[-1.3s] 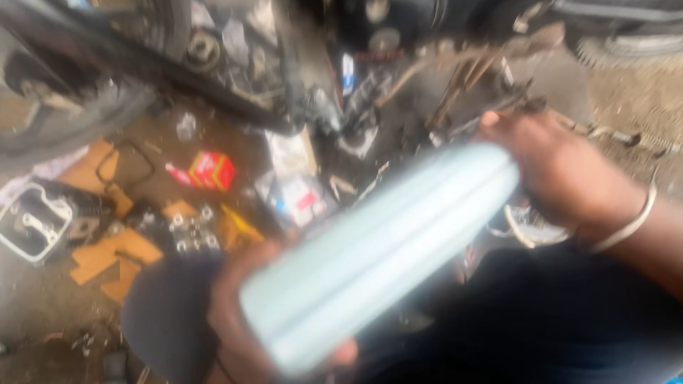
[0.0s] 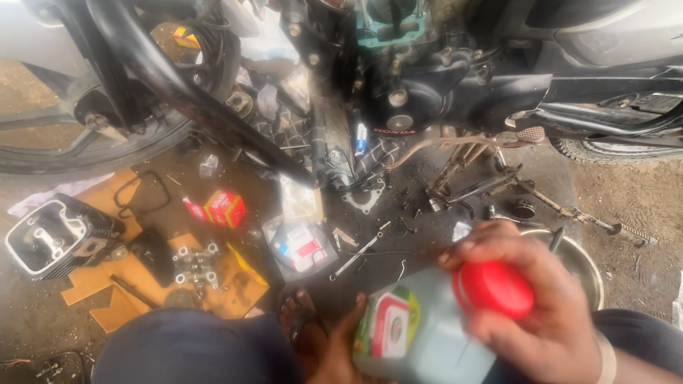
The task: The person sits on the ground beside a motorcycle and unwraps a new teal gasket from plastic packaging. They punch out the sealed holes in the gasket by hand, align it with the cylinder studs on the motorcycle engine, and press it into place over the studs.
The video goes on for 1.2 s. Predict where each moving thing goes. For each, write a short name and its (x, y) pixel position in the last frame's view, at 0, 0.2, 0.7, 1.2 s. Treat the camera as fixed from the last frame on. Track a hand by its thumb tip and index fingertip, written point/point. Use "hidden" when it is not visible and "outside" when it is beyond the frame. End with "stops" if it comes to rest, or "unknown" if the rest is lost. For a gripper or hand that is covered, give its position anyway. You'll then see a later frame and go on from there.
grey plastic oil bottle: (429, 325) (390, 324) (399, 274) (413, 286)
red bottle cap: (494, 289) (408, 302) (413, 254) (420, 253)
left hand: (350, 334)/(390, 338) (377, 289)/(402, 284) (384, 252)/(391, 252) (405, 251)/(388, 253)
right hand: (477, 354)/(455, 271) (378, 310)/(391, 281) (396, 255)/(404, 244) (421, 246)/(425, 239)

